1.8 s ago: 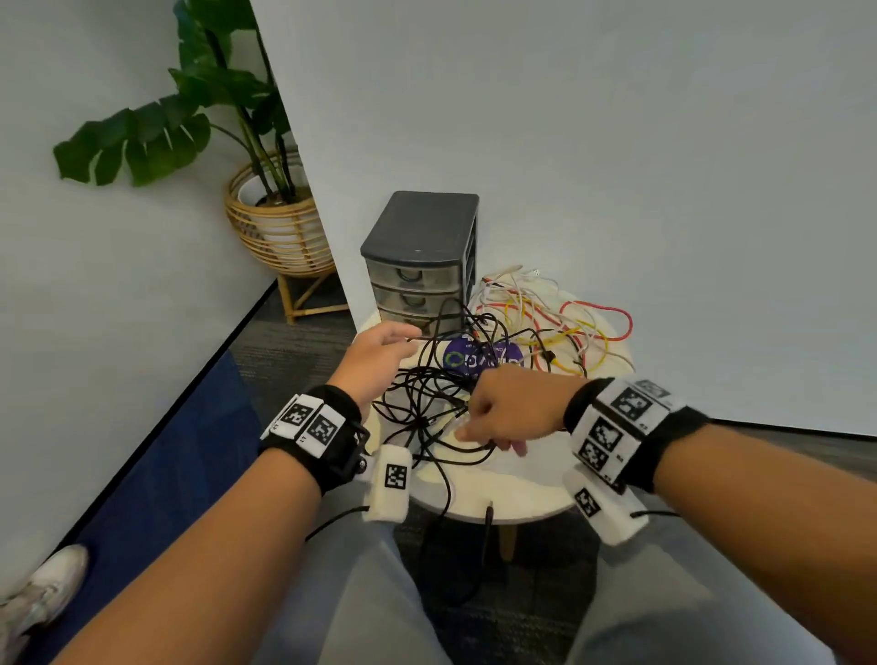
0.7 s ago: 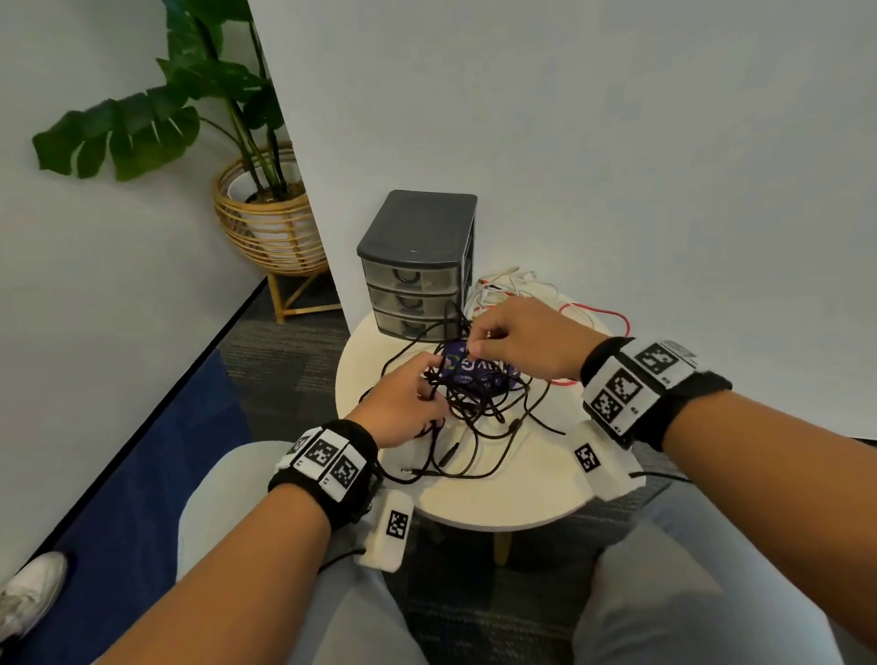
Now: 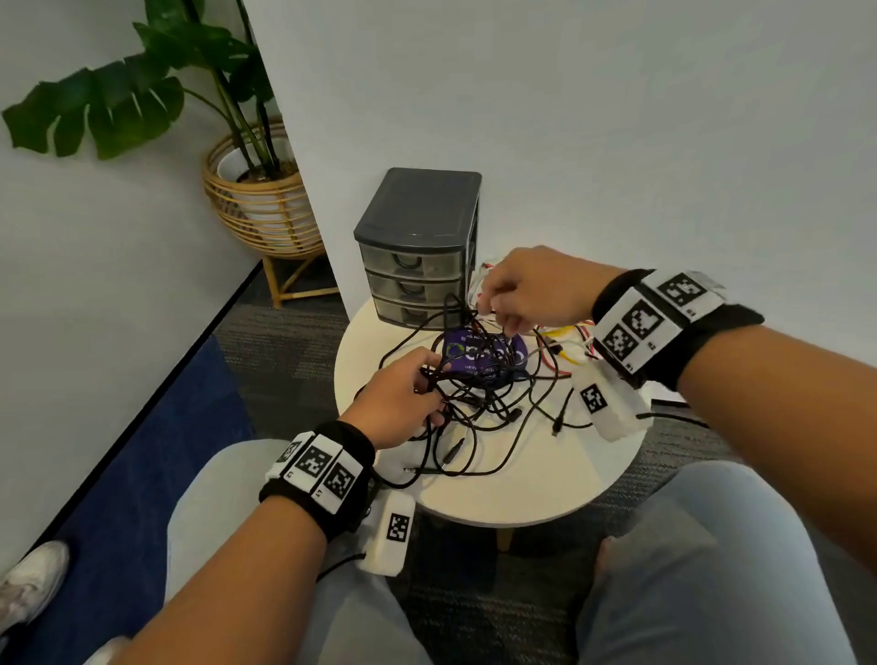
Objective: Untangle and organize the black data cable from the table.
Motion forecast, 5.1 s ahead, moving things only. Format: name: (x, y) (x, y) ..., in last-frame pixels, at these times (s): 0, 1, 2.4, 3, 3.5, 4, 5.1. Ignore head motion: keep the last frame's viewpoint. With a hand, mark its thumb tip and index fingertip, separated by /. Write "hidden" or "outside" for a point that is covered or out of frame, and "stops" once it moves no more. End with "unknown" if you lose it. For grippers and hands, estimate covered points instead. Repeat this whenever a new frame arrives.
tangled black data cables: (473, 387) (457, 397) (456, 396) (457, 392) (453, 361) (456, 358) (474, 364)
left hand: (438, 395)/(451, 366) (439, 411)/(449, 370) (430, 407)/(447, 374) (426, 407)/(448, 378) (411, 362)/(429, 344) (489, 306)/(489, 332) (491, 270)/(502, 297)
right hand: (490, 299)/(481, 313) (487, 379)/(487, 387) (504, 406)/(500, 416) (492, 405)/(493, 406) (507, 297)/(511, 315) (530, 212)/(527, 221) (607, 224)/(622, 130)

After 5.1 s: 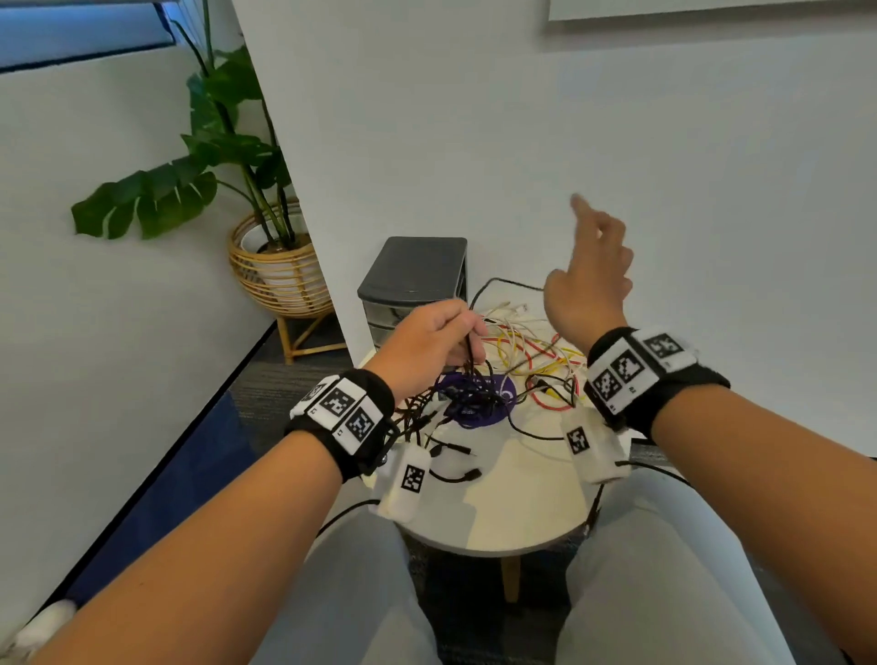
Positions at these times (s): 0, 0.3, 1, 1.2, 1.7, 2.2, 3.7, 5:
tangled black data cables: (459, 398) (467, 403) (492, 421) (483, 423) (470, 418) (475, 426) (471, 403) (465, 399)
left hand: (468, 316)/(479, 339) (484, 289)/(497, 311) (483, 399)/(491, 392) (455, 413)/(480, 391) (446, 372)/(447, 363) (469, 408)/(466, 416) (486, 349)/(478, 364) (464, 299)/(468, 323)
right hand: (563, 277)/(567, 204) (492, 295)/(490, 313) (543, 262)/(547, 318) (519, 373)/(532, 400) (502, 458)/(513, 447) (502, 447)/(512, 444) (500, 289)/(497, 300) (483, 256)/(482, 278)

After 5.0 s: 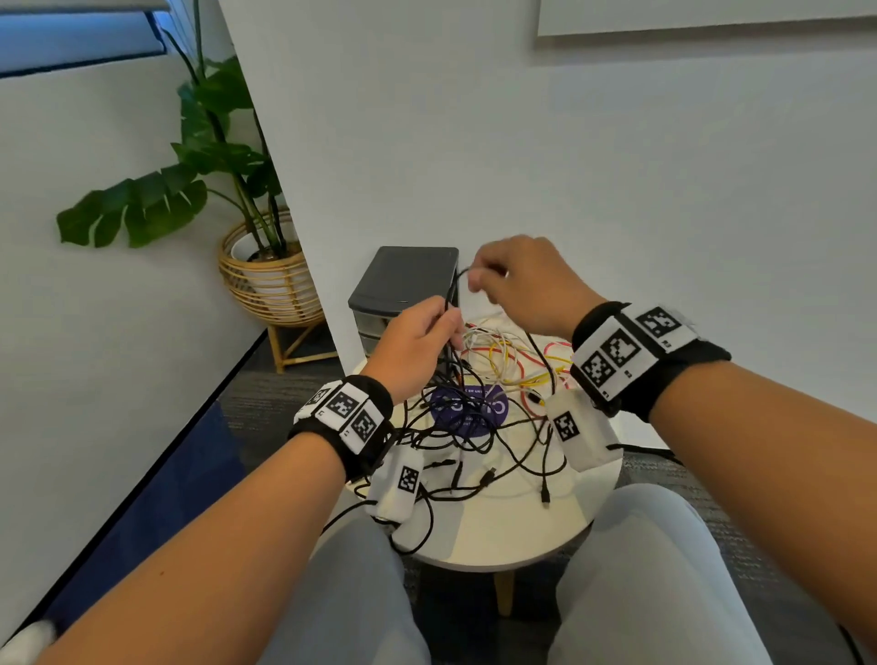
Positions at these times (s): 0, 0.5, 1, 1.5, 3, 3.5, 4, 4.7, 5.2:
tangled black data cables: (456, 411) (451, 406) (435, 418) (453, 420) hidden (453, 414) (446, 417) (435, 432) (435, 428)
left hand: (455, 311)/(460, 335) (441, 316)/(464, 310) (449, 344)/(444, 363) (469, 355)/(459, 321) unknown
right hand: (474, 268)/(473, 290) (558, 251)/(550, 213) (464, 278)/(486, 306) (550, 92)/(517, 126) unknown

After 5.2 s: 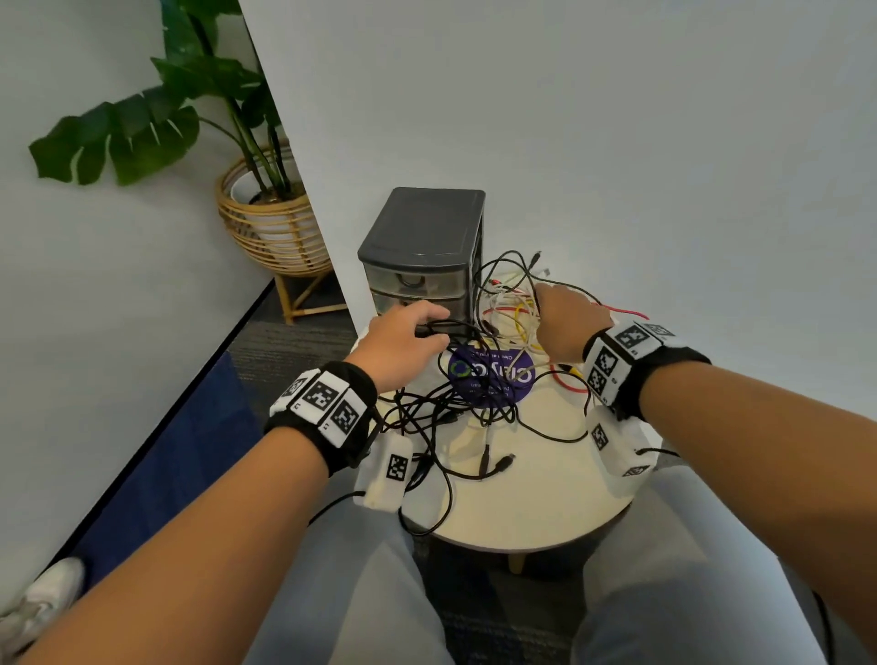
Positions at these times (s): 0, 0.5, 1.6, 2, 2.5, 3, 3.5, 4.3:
tangled black data cables: (455, 398) (451, 400) (462, 398) (463, 401) (462, 394) (453, 390) (463, 385) (472, 375)
left hand: (447, 333)/(454, 312) (431, 344)/(425, 325) (457, 343)/(464, 354) (438, 345)/(447, 350) (424, 341)/(435, 351) (422, 337)/(425, 357) (436, 313)/(438, 313) (434, 308)/(444, 305)
right hand: (549, 322)/(538, 303) (552, 300)/(529, 274) (514, 292)/(513, 328) (463, 313)/(464, 334) (508, 364)/(497, 356) (485, 324)/(489, 335) (436, 214)/(444, 222) (593, 184)/(568, 192)

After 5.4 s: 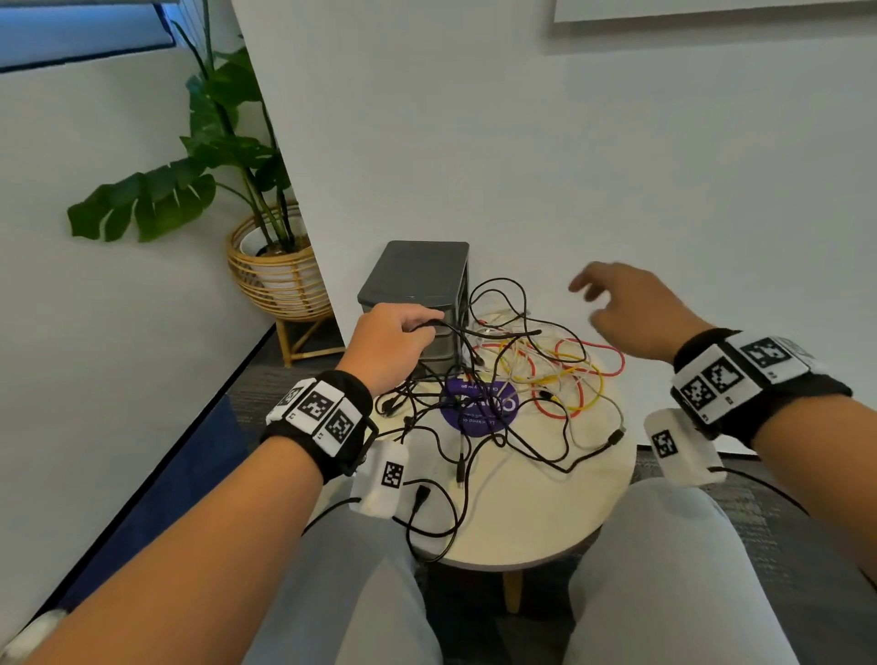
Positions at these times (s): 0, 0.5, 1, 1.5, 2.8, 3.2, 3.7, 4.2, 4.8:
tangled black data cables: (459, 404) (447, 410) (439, 433) (447, 425) (452, 413) (462, 427) (456, 413) (460, 414) (450, 418)
left hand: (430, 323)/(444, 306) (419, 276)/(451, 283) (422, 268)/(457, 286) (456, 356)/(482, 307) (421, 304)/(459, 342) (455, 280)/(475, 312) (441, 181)/(467, 224) (464, 209)/(468, 255) (405, 289)/(395, 324)
right hand: (599, 314)/(570, 288) (455, 344)/(447, 354) (403, 372)/(416, 388) (447, 385)/(460, 381) (476, 268)/(499, 314) (486, 370)/(442, 373) (471, 355)/(480, 372) (457, 233)/(466, 287) (578, 208)/(551, 227)

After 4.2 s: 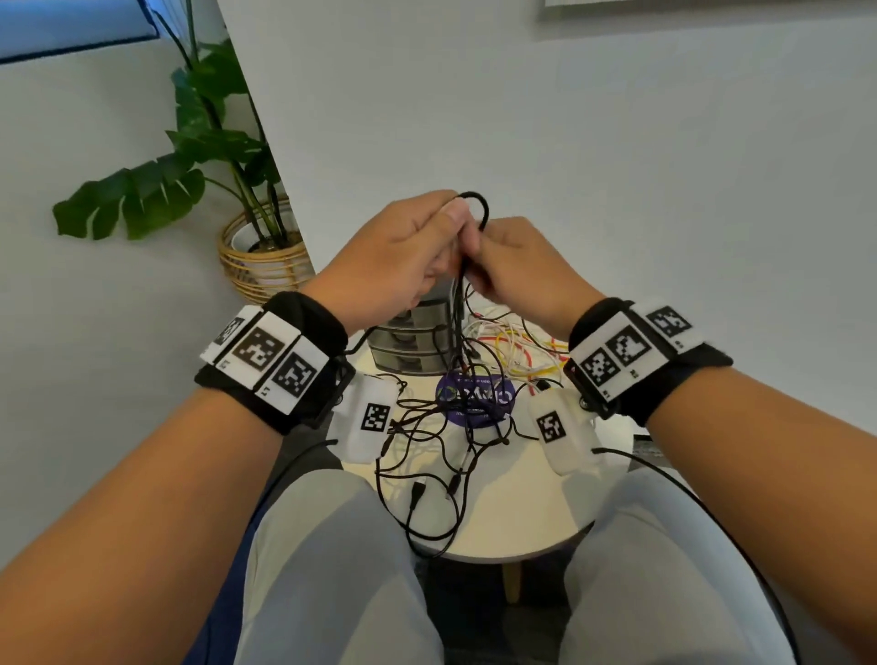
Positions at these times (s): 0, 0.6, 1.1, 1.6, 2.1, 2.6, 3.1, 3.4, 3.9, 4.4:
tangled black data cables: (455, 409) (446, 412) (443, 417) (436, 418) (440, 424) (446, 427) (448, 401) stops
left hand: (456, 200)/(461, 247) (398, 283)/(389, 319) (395, 239)/(396, 271) (386, 252)/(403, 277) (416, 323)/(417, 307) (454, 355)/(455, 381) (451, 260)/(458, 282) (466, 272)/(479, 280) (439, 271)/(448, 313) (471, 299)/(470, 337)
right hand: (449, 225)/(459, 280) (573, 197)/(545, 217) (518, 352)/(545, 374) (460, 423)/(465, 421) (468, 384)/(492, 408) (483, 287)/(476, 296) (509, 280)/(505, 236) (543, 147)/(524, 187) (544, 263)/(545, 208) (483, 190)/(522, 229)

